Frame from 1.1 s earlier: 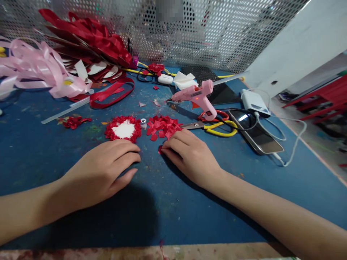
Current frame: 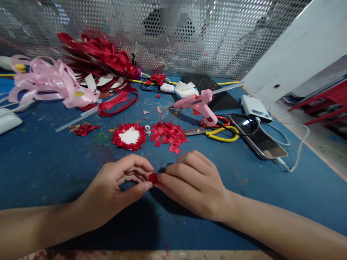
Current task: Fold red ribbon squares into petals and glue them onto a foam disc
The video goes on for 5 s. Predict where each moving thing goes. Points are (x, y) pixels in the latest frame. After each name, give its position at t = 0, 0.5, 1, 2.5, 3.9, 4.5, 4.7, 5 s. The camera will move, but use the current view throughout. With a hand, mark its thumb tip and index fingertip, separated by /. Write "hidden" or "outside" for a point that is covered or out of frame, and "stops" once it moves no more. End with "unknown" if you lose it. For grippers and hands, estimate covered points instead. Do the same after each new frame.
pink hot glue gun: (198, 103) (198, 103) (201, 103) (197, 148) (194, 149) (193, 132) (201, 107) (199, 103)
red ribbon square: (153, 178) (136, 165) (136, 164) stops
left hand: (151, 181)/(153, 172) (137, 164)/(137, 162) (137, 161)/(135, 160) stops
right hand: (158, 179)/(160, 177) (211, 119)/(215, 126) (206, 117)/(206, 110) (181, 152)/(190, 155) (182, 151)/(192, 158) (184, 138)/(194, 143) (196, 121)/(205, 114) (202, 119)/(203, 111)

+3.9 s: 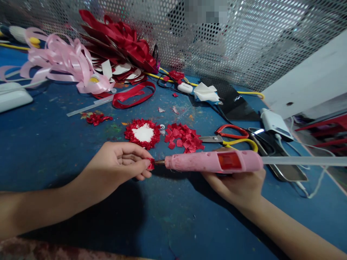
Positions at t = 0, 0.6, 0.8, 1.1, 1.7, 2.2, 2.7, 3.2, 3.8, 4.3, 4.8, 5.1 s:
pink hot glue gun: (220, 162) (216, 142) (227, 115) (223, 110) stops
red ribbon square: (151, 165) (152, 166) (152, 166) (152, 165) (155, 168) (165, 186) (166, 187) (167, 188) (167, 188) (165, 189) (164, 192) (164, 194)
left hand: (153, 160)/(152, 159) (152, 162)/(153, 162) (152, 163)/(153, 161) (154, 163)/(153, 162) (156, 164)/(155, 163) (165, 181)/(166, 180) (163, 182)/(166, 182) (160, 183)/(165, 186) (156, 182)/(166, 177) (153, 184)/(163, 175) (151, 183)/(162, 181) (152, 184)/(162, 183)
right hand: (202, 160)/(212, 170) (205, 146)/(214, 153) (218, 130)/(228, 123) (223, 127)/(226, 119) (220, 150)/(233, 154) (173, 184)/(178, 189) (173, 185)/(179, 195) (173, 185)/(179, 195) (174, 189)/(179, 196) (172, 190)/(176, 197) (171, 193)/(174, 199) (171, 192)/(172, 197)

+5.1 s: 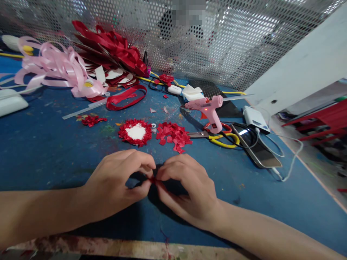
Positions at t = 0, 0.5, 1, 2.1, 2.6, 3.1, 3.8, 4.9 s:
red ribbon square: (153, 180) (129, 136) hidden hidden hidden hidden hidden hidden
left hand: (144, 174)/(152, 171) (133, 139)/(135, 128) (130, 130)/(142, 127) (131, 124)/(135, 123) (145, 191)/(161, 185) (141, 207)/(168, 192) unknown
right hand: (160, 179)/(160, 180) (175, 175)/(175, 178) (176, 170)/(175, 172) (176, 168)/(175, 172) (187, 144)/(185, 146) (168, 164)/(162, 145) (174, 161)/(165, 144) (213, 150)/(210, 139)

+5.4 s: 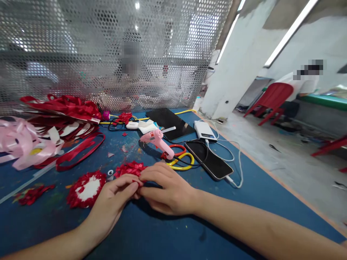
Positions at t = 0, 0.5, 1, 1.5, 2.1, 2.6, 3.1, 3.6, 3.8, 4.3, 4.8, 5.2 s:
pink hot glue gun: (156, 139) (156, 140) (185, 131) (183, 174) (178, 175) (178, 175) (178, 176) (177, 178) (176, 177) (174, 161) (163, 154) (163, 160)
red ribbon square: (139, 182) (139, 188) (137, 198) (132, 189) (133, 188) (133, 187) (134, 188) (134, 189) (134, 189) (133, 195) (133, 197) (141, 204)
left hand: (141, 181)/(142, 183) (141, 184)/(140, 183) (140, 188)/(136, 182) (134, 186)/(133, 181) (134, 184)/(133, 179) (135, 183)/(133, 179) (135, 184)/(133, 180) (135, 184)/(134, 180) (135, 184)/(134, 180) (135, 185)/(134, 181) (136, 186)/(133, 182) (139, 201)/(139, 195)
right hand: (146, 196)/(140, 194) (160, 151)/(164, 141) (182, 147)/(181, 144) (176, 174)/(180, 175) (177, 173)/(179, 176) (178, 174)/(179, 177) (180, 174)/(180, 176) (182, 174)/(182, 178) (182, 173)/(183, 179) (175, 166)/(179, 163) (172, 164)/(172, 155) (157, 202)/(156, 201)

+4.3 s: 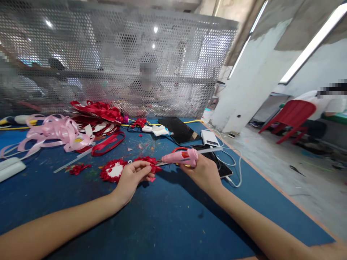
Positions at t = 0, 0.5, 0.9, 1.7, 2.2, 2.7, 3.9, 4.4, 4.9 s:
pink hot glue gun: (182, 157) (174, 150) stops
red ribbon square: (152, 174) (152, 175) (158, 178) (162, 183) (162, 182) (161, 183) (161, 184) (162, 184) (161, 187)
left hand: (155, 166)/(152, 166) (155, 166)/(151, 167) (158, 175)/(156, 174) (160, 180)/(160, 179) (160, 183)/(158, 171) (159, 185)/(156, 171) (158, 185)/(152, 174) (158, 185)/(154, 175) (156, 186)/(157, 179)
right hand: (182, 160)/(186, 160) (180, 159)/(181, 152) (169, 179)/(168, 178) (167, 182)/(164, 184) (168, 182)/(166, 186) (166, 184)/(164, 187) (165, 186)/(163, 187) (167, 185)/(164, 187) (165, 188)/(165, 190)

